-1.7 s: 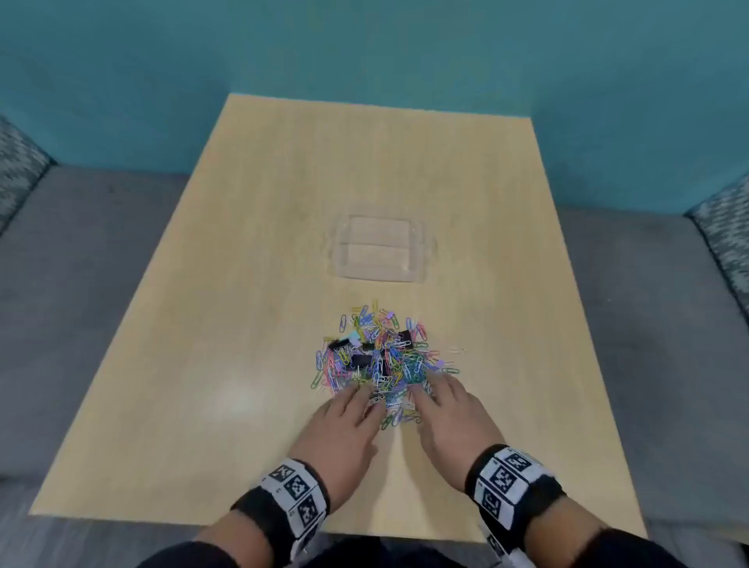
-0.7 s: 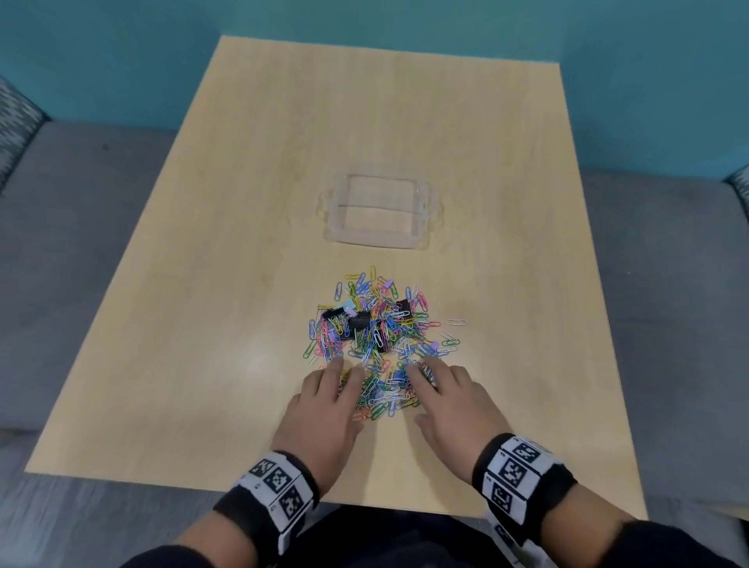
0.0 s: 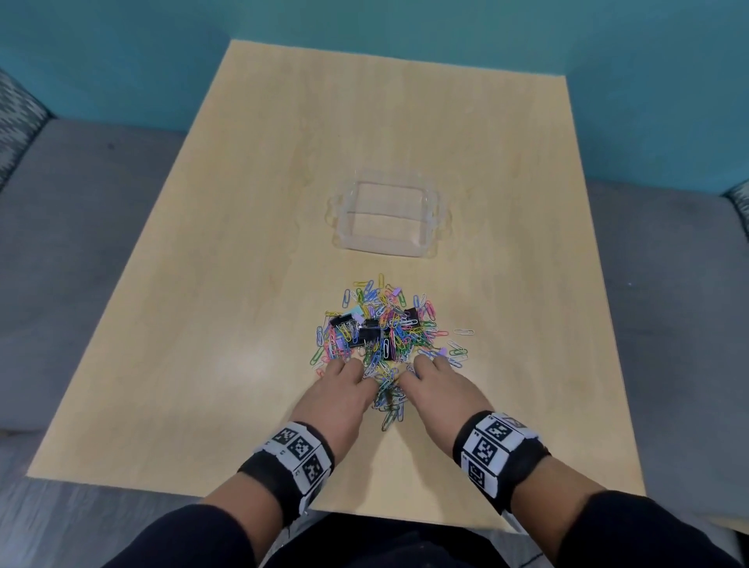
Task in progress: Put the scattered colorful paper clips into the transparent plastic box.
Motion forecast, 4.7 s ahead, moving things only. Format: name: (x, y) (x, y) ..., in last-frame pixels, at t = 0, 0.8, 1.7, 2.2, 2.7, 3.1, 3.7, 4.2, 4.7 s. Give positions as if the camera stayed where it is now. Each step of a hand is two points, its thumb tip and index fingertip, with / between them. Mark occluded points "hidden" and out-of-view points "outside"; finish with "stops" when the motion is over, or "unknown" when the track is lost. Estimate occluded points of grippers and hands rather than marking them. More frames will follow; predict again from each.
colorful paper clips: (389, 381) (383, 350) (390, 378) (387, 385) (390, 379) (392, 380) (387, 331) (387, 331) (382, 385)
left hand: (335, 416)/(358, 406) (350, 320)/(353, 315) (346, 464)/(349, 457) (374, 431)/(366, 364) (344, 398)/(369, 392) (340, 405)/(357, 403) (357, 251)/(364, 241) (339, 306)/(347, 305) (361, 420)/(359, 403)
right hand: (440, 400)/(410, 376) (426, 314)/(421, 312) (476, 458)/(461, 448) (398, 425)/(406, 362) (442, 402)/(409, 375) (441, 388)/(423, 387) (417, 258)/(417, 249) (445, 296)/(431, 294) (426, 430)/(414, 408)

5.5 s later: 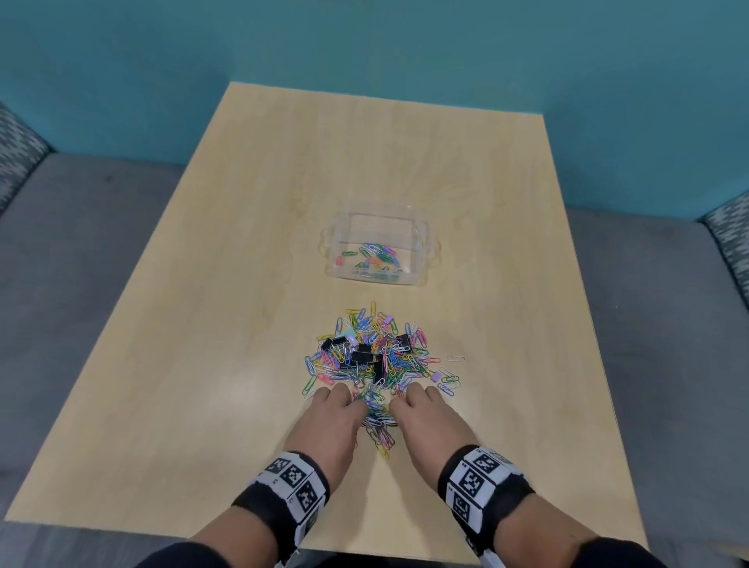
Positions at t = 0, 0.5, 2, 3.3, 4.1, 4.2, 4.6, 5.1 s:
colorful paper clips: (378, 412) (379, 409) (380, 407) (376, 387) stops
left hand: (332, 455)/(348, 436) (349, 415)/(355, 420) (366, 357)/(363, 366) (364, 251)/(372, 247) (372, 260)/(379, 261) (372, 259)/(378, 264) (369, 254)/(377, 252) (348, 202)/(349, 198)
right hand: (426, 430)/(399, 410) (417, 416)/(412, 421) (424, 437)/(420, 436) (484, 444)/(496, 390) (485, 440)/(496, 388) (485, 440)/(496, 388) (483, 441)/(496, 389) (480, 424)/(489, 382)

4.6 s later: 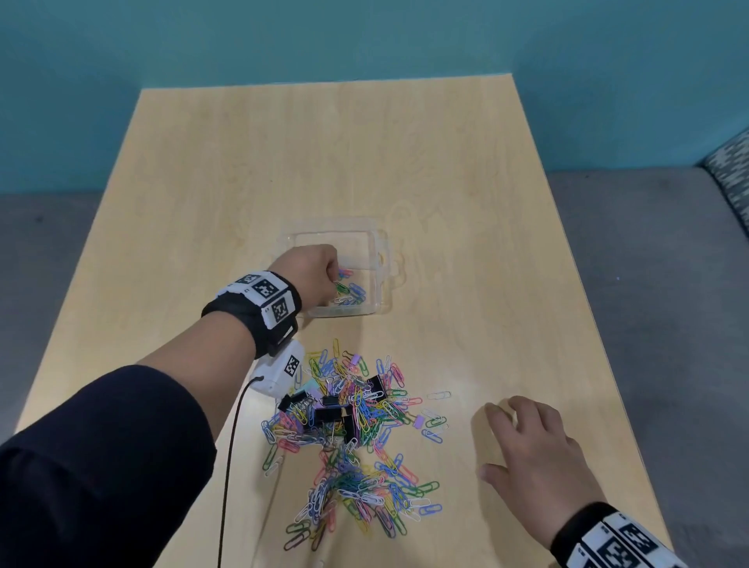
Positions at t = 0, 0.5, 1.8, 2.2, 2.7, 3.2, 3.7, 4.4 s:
colorful paper clips: (350, 443) (350, 443) (351, 455) (356, 481) (331, 388) (336, 438) (352, 481) (349, 446)
left hand: (322, 285)/(331, 280) (279, 232)/(280, 226) (329, 503)/(343, 483) (329, 490)/(334, 474) (294, 397)/(296, 389) (281, 317)/(280, 306) (316, 553)/(324, 542) (333, 483)/(338, 473)
right hand: (482, 494)/(491, 427) (476, 477)/(482, 421) (380, 498)/(361, 479) (379, 482)/(384, 488) (366, 392)/(370, 395) (363, 323)/(367, 316) (395, 550)/(385, 535) (378, 494)/(358, 475)

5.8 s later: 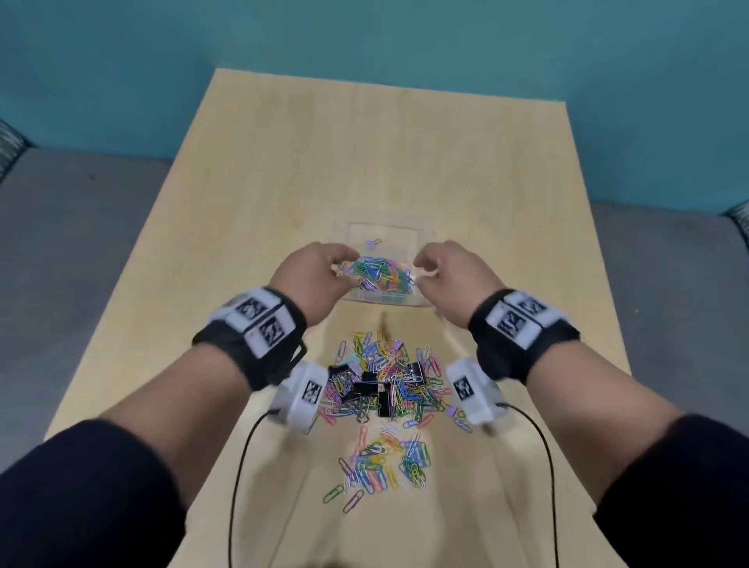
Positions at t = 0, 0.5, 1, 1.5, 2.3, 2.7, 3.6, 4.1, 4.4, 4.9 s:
colorful paper clips: (382, 404) (387, 458) (384, 451) (383, 435) (383, 380) (381, 395) (390, 455) (385, 459) (379, 454) (380, 449)
left hand: (352, 278)/(359, 260) (339, 529)/(352, 517) (380, 479)/(377, 424) (353, 473)/(361, 468) (355, 331)/(351, 334) (358, 262)/(351, 252) (354, 534)/(339, 462) (367, 502)/(359, 440) (339, 468)/(331, 419) (339, 465)/(331, 419)
right hand: (421, 279)/(416, 268) (437, 530)/(422, 513) (388, 482)/(398, 424) (425, 477)/(399, 454) (418, 333)/(421, 336) (409, 267)/(413, 253) (438, 499)/(456, 438) (403, 531)/(407, 453) (423, 476)/(417, 428) (430, 467)/(416, 412)

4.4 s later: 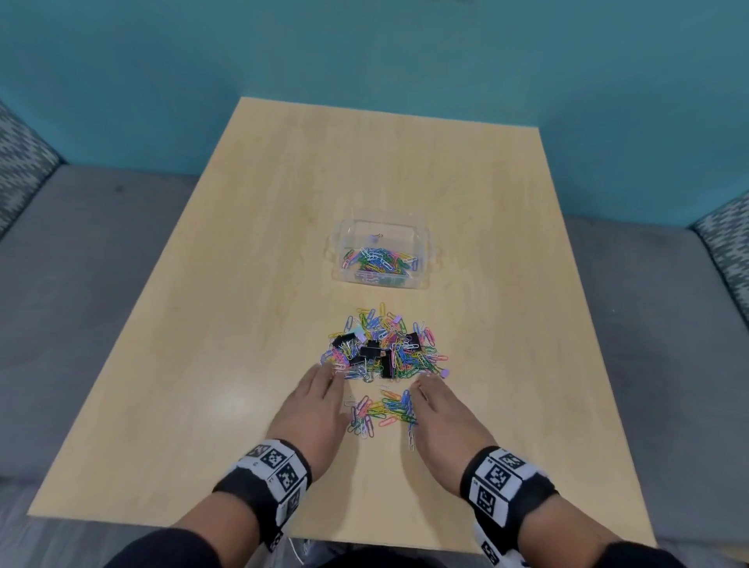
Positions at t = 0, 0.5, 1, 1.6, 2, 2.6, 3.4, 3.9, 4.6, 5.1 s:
colorful paper clips: (382, 408) (383, 405) (381, 406) (377, 405) (378, 407) (388, 413) (385, 406) (385, 407) (383, 369) (386, 413)
left hand: (347, 419)/(339, 380) (347, 417)/(340, 381) (345, 410)/(336, 376) (335, 378)/(322, 342) (337, 413)/(332, 381) (357, 444)/(344, 385) (345, 433)/(357, 424) (361, 404)/(365, 403) (366, 250)/(368, 240) (347, 475)/(338, 481)
right hand: (420, 422)/(414, 387) (426, 419)/(413, 375) (430, 422)/(416, 382) (421, 406)/(401, 361) (424, 428)/(407, 387) (414, 443)/(425, 390) (427, 418)/(401, 405) (407, 395)/(405, 397) (398, 249)/(398, 243) (460, 479)/(452, 476)

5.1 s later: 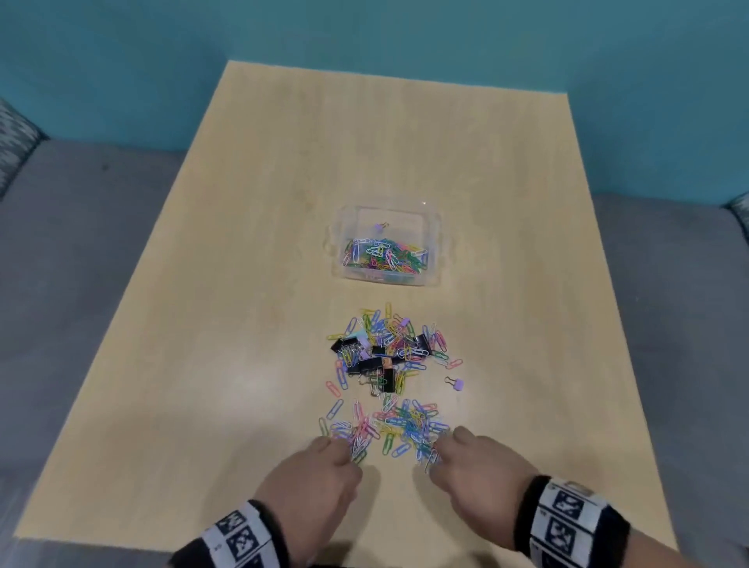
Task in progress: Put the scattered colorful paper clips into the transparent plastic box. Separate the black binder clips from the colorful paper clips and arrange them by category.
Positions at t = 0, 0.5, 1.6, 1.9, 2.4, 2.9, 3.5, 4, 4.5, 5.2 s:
colorful paper clips: (392, 427) (398, 430) (395, 422) (388, 342) (389, 370) (398, 427) (390, 387) (387, 416) (387, 411) (383, 378)
left hand: (349, 502)/(339, 507) (371, 465)/(354, 399) (356, 423)/(361, 423) (355, 328)/(356, 321) (356, 239)/(360, 232) (381, 460)/(391, 459) (370, 440)/(379, 404) (368, 416)/(362, 419) (358, 406)/(352, 410) (348, 313)/(353, 295)
right hand: (473, 506)/(464, 501) (406, 468)/(417, 402) (419, 421)/(424, 424) (418, 333)/(423, 329) (420, 244)/(417, 237) (440, 482)/(426, 477) (391, 444)/(389, 398) (421, 426)/(411, 424) (421, 410)/(424, 415) (417, 323)/(413, 311)

